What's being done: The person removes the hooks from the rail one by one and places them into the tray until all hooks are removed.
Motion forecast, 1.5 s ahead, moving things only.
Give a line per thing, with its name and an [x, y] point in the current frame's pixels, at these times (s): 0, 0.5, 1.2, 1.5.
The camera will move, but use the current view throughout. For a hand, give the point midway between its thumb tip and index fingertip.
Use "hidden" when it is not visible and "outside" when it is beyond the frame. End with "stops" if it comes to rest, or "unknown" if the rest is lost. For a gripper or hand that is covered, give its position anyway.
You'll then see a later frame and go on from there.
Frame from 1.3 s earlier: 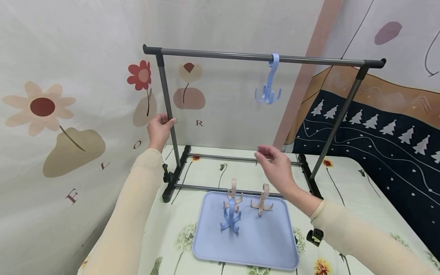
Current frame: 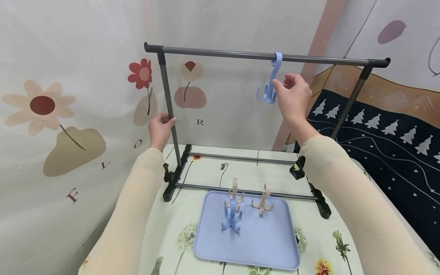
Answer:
blue plastic multi-prong hook: [272, 82] [272, 81] [273, 80] [277, 73]
right hand: [275, 76] [268, 75] [268, 73] [273, 65]

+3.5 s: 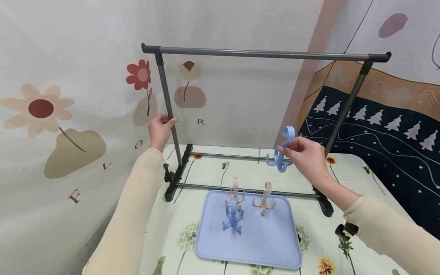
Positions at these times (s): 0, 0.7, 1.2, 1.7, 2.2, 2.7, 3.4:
blue plastic multi-prong hook: [283, 150] [288, 179] [284, 205] [275, 217] stops
right hand: [278, 148] [283, 178] [278, 204] [270, 212] [269, 216] [271, 215] [282, 207]

